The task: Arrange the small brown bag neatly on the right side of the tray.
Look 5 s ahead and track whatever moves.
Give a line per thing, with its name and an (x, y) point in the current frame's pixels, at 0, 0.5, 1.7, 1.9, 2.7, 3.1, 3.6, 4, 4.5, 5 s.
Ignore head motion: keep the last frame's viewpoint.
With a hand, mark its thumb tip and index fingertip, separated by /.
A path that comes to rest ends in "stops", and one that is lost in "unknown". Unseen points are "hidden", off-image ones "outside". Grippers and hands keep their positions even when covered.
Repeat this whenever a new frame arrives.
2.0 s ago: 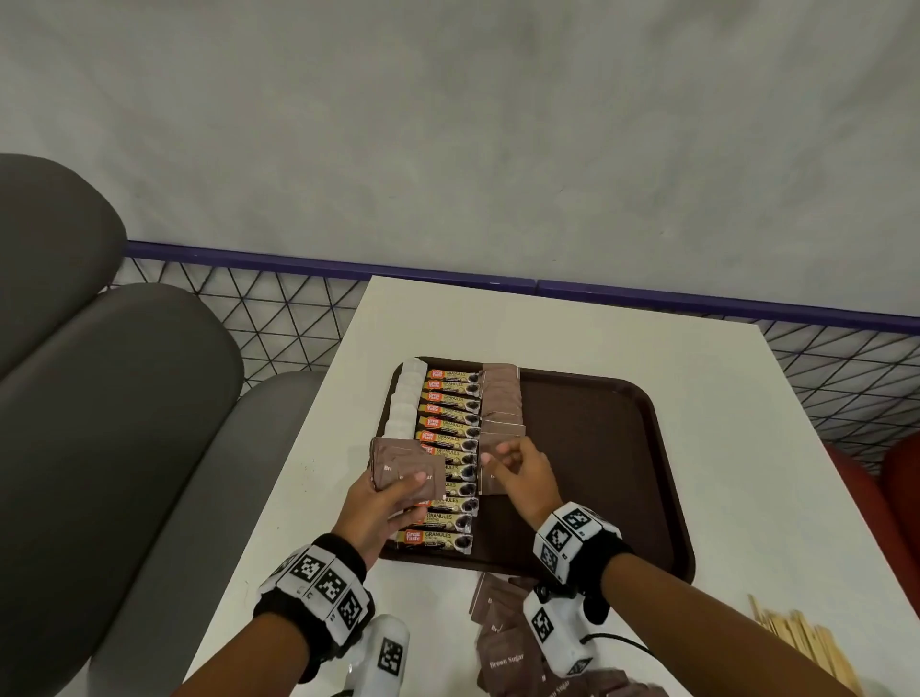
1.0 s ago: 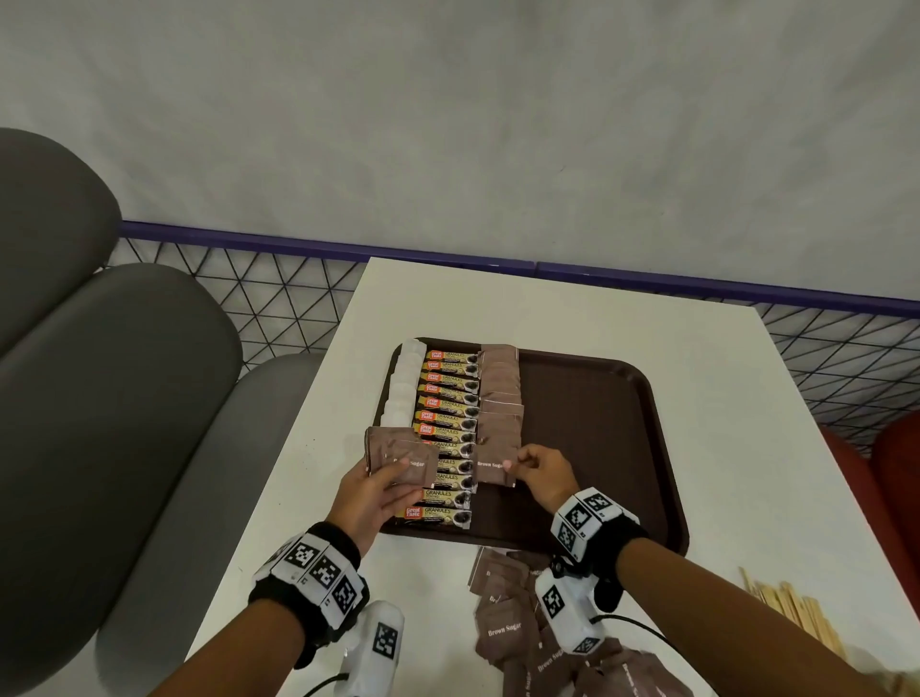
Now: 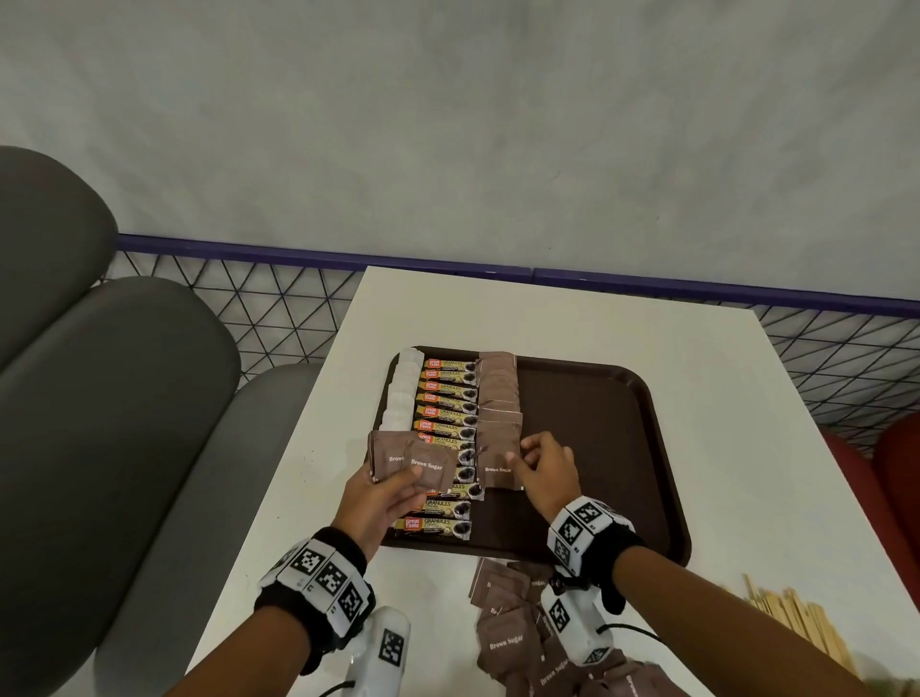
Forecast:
brown sugar packet: (433, 464) (436, 467) (498, 482) (498, 480) hidden hidden hidden hidden hidden hidden
brown sugar packet: hidden hidden hidden hidden (450, 465) (507, 471) (495, 489) (494, 493) (494, 493) hidden
brown sugar packet: hidden hidden hidden hidden (403, 462) (392, 460) (406, 462) (418, 461) (447, 462) (500, 497)
left hand: (421, 469)/(419, 446) (423, 471)/(421, 450) (407, 470)/(408, 455) (410, 468)/(411, 453) (423, 467)/(425, 452) (391, 457)/(402, 452) (405, 468)/(404, 460) (412, 465)/(415, 459) (436, 473)/(433, 454) (427, 492)/(423, 475)
right hand: (508, 451)/(521, 450) (437, 469)/(444, 460) (504, 483)/(522, 479) (504, 481)/(520, 476) (454, 466)/(460, 461) (513, 473)/(525, 470) (503, 491)/(514, 482) (500, 473)/(520, 457) (459, 464)/(463, 456) (510, 505)/(521, 493)

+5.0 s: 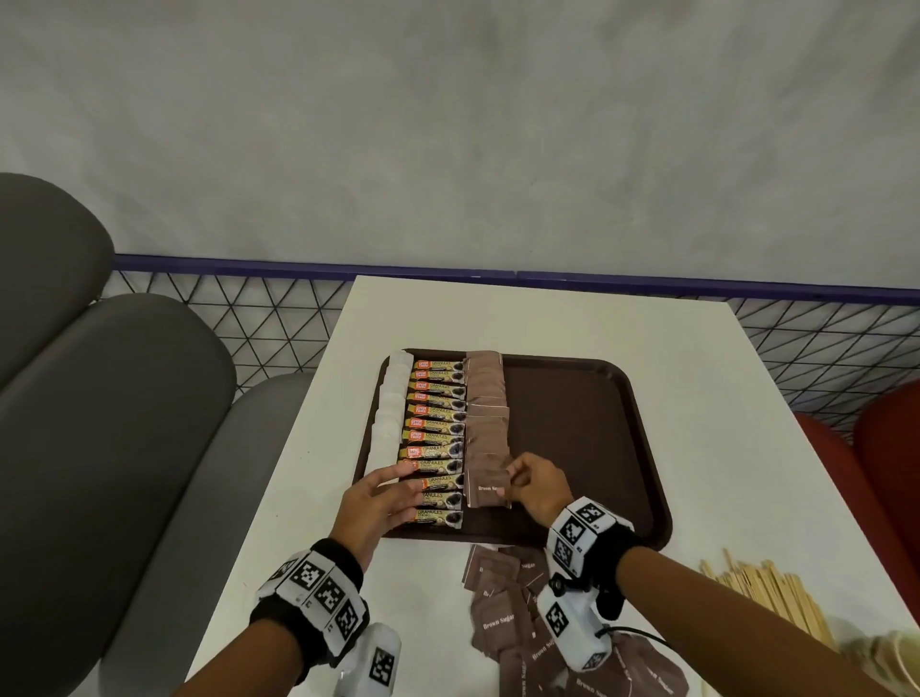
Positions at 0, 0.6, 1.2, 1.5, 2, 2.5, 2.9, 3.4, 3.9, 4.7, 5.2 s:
handful of brown sugar packets: (500, 592) (500, 592) (522, 611) (503, 612) (502, 631) (485, 603) (478, 573) (464, 581) (420, 570) (398, 559) (399, 553)
brown sugar packet: hidden hidden hidden hidden hidden hidden hidden (507, 570) (503, 542) (488, 498) (481, 501)
left hand: (418, 482)/(414, 466) (459, 569)/(460, 544) (500, 638)/(498, 558) (504, 641)/(490, 560) (510, 663)/(502, 585) (487, 562)/(485, 556) (480, 538)/(489, 520) (475, 557)/(486, 542) (422, 549)/(434, 530) (399, 541)/(412, 521) (398, 533)/(411, 514)
right hand: (499, 494)/(508, 481) (522, 490)/(530, 482) (527, 582)/(543, 549) (506, 624)/(502, 584) (512, 692)/(500, 581) (481, 617)/(485, 568) (466, 558)/(476, 512) (502, 564)/(493, 514) (517, 530)/(523, 508) (503, 484)/(483, 469) (492, 489)/(477, 465)

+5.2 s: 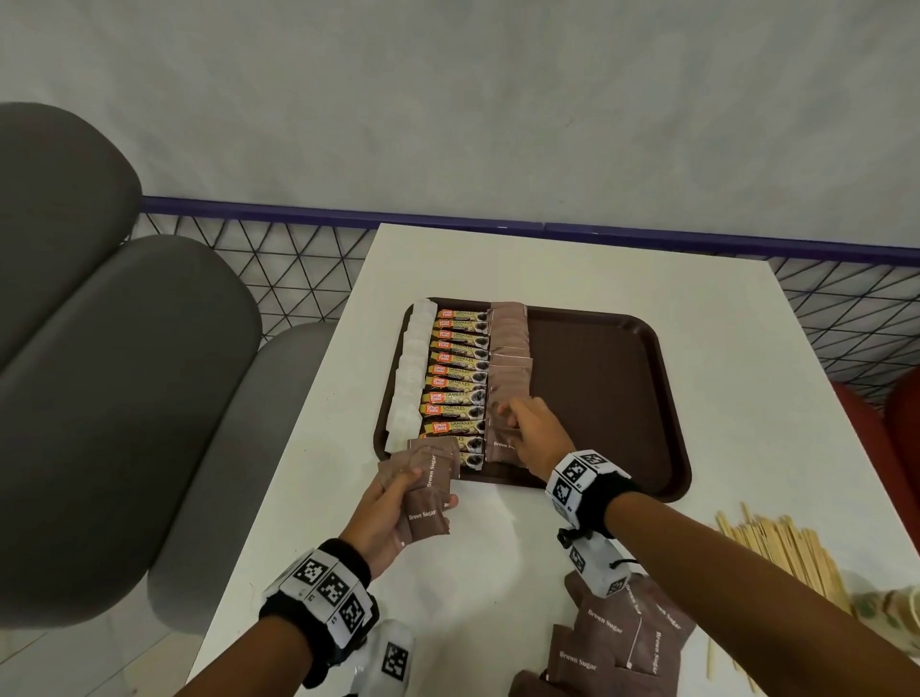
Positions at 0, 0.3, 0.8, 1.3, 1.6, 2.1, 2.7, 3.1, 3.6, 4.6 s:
handful of brown sugar packets: (423, 486) (425, 470) (427, 450) (398, 455) (399, 463) (417, 465) (426, 467) (428, 468) (402, 469) (447, 440)
brown sugar packet: hidden hidden (442, 485) (517, 439) (509, 452) (506, 452) hidden hidden hidden hidden
brown sugar packet: hidden hidden hidden hidden hidden hidden hidden (471, 463) (511, 457) (511, 459)
left hand: (422, 468)/(435, 452) (427, 455)/(440, 438) (430, 451)/(449, 438) (400, 452)/(408, 434) (405, 455)/(415, 433) (427, 459)/(418, 435) (440, 460)/(437, 437) (446, 478)/(446, 443) (415, 475)/(412, 444) (463, 443)/(454, 414)
right hand: (513, 435)/(499, 412) (469, 436)/(474, 432) (426, 509)/(452, 486) (525, 440)/(531, 434) (514, 457)/(523, 449) (511, 450)/(518, 422) (439, 467)/(440, 437) (468, 460)/(467, 436) (524, 456)/(530, 440) (502, 425)/(504, 413)

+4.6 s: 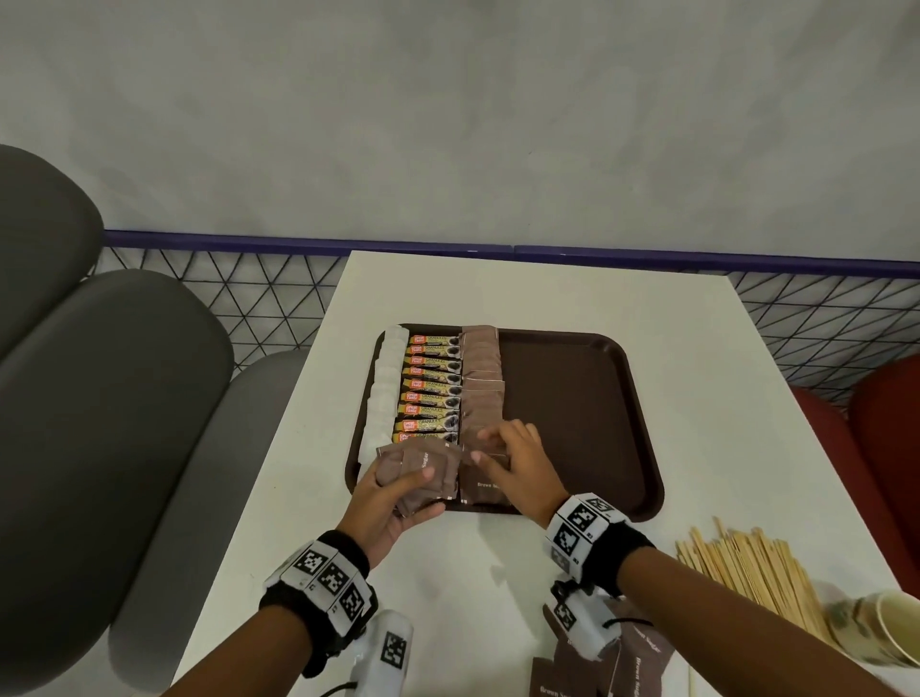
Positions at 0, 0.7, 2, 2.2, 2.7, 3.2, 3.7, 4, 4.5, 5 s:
handful of brown sugar packets: (418, 470) (448, 411) (434, 378) (430, 379) (424, 381) (427, 380) (422, 390) (405, 389) (403, 390) (413, 382)
brown sugar packet: hidden (476, 407) (537, 332) (527, 333) (520, 335) (517, 323) (517, 323) (517, 323) hidden hidden
brown sugar packet: hidden hidden hidden hidden hidden (450, 373) (480, 373) (528, 343) (520, 345) (514, 337)
left hand: (434, 472)/(426, 443) (466, 417)/(462, 389) (449, 382)/(449, 360) (439, 382)/(441, 358) (433, 384)/(430, 361) (438, 382)/(434, 358) (437, 388)/(437, 365) (413, 386)/(419, 368) (410, 386)/(419, 369) (427, 383)/(425, 361)
right hand: (474, 451)/(477, 439) (482, 398)/(482, 387) (546, 343)/(548, 336) (537, 347)/(540, 340) (526, 346)/(537, 343) (497, 351)/(496, 349) (488, 374)/(488, 370) (533, 349)/(537, 345) (525, 349)/(536, 343) (512, 339)/(520, 336)

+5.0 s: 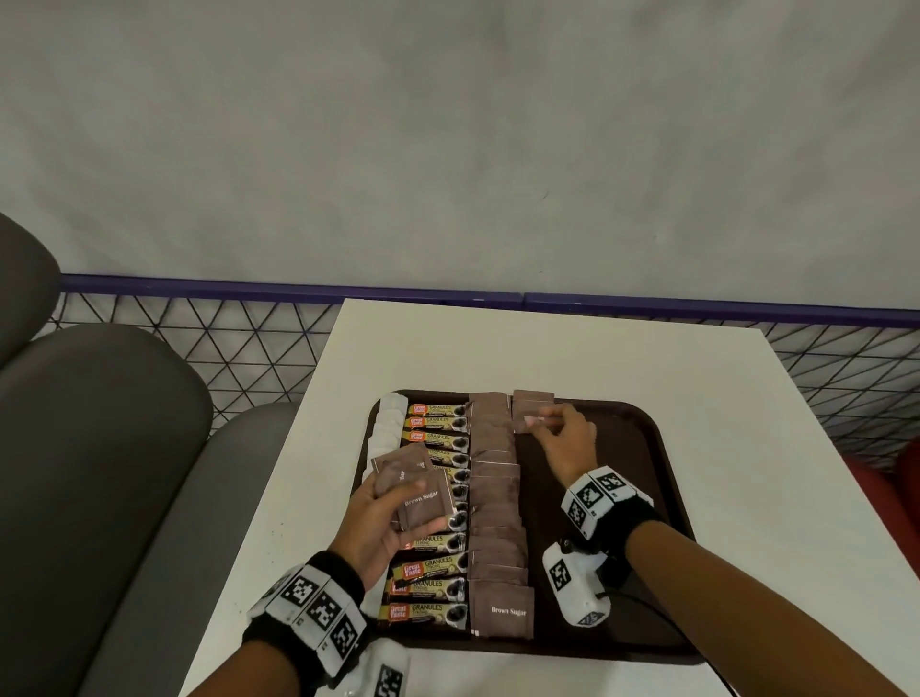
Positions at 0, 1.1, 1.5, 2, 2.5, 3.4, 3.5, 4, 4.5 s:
handful of brown sugar packets: (411, 484) (393, 485) (391, 481) (408, 484) (420, 502) (403, 490) (401, 489) (400, 489) (421, 506)
brown sugar packet: (423, 497) (550, 422) (534, 422) (533, 425) (533, 425) hidden hidden hidden hidden
brown sugar packet: hidden hidden hidden hidden (444, 514) (538, 433) stops
brown sugar packet: hidden hidden hidden hidden hidden hidden hidden (411, 471) (437, 482)
left hand: (429, 487)/(426, 454) (405, 482)/(412, 460) (409, 481)/(414, 455) (420, 484)/(423, 457) (448, 499)/(443, 471) (412, 486)/(414, 459) (411, 486)/(412, 458) (409, 486)/(413, 468) (434, 491)/(433, 473)
right hand: (527, 416)/(536, 412) (561, 430)/(564, 426) (545, 428)/(554, 428) (545, 424)/(557, 414) (457, 488)/(458, 489) (548, 438)/(555, 438) (545, 436)/(551, 438) (550, 430)/(561, 422) (452, 475)/(447, 470)

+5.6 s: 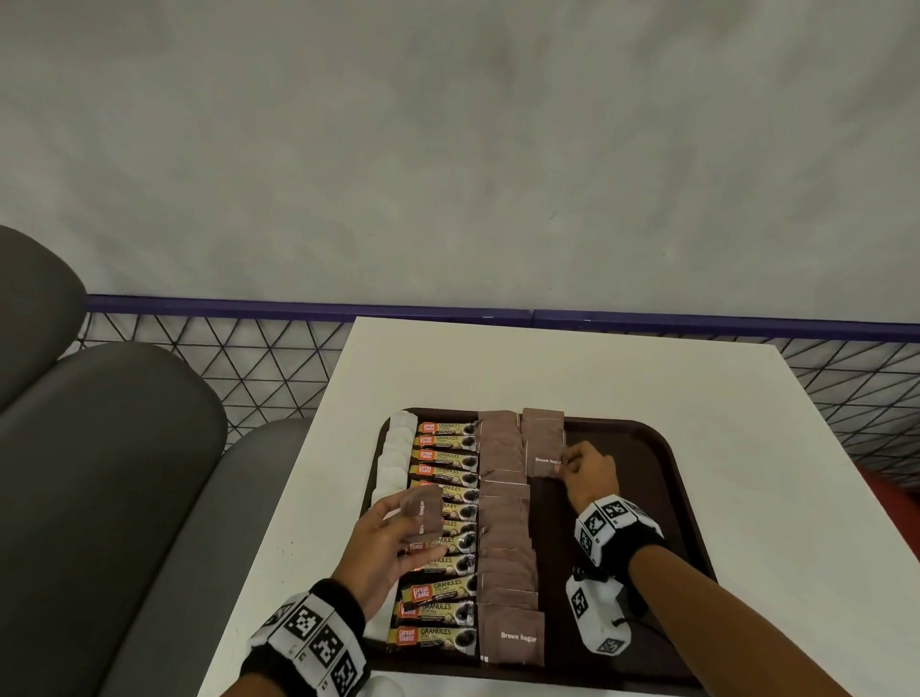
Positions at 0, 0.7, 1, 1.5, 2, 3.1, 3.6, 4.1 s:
brown sugar packet: (421, 513) (444, 515) (459, 514) (554, 474) (546, 469) (565, 509) stops
left hand: (426, 518)/(432, 493) (438, 505)/(440, 493) (458, 517)/(447, 498) (450, 516)/(450, 507) (441, 524)/(438, 514) outside outside outside
right hand: (568, 466)/(564, 462) (503, 457)/(498, 454) (473, 511)/(478, 503) (559, 482)/(561, 480) (555, 464)/(564, 472) outside outside outside

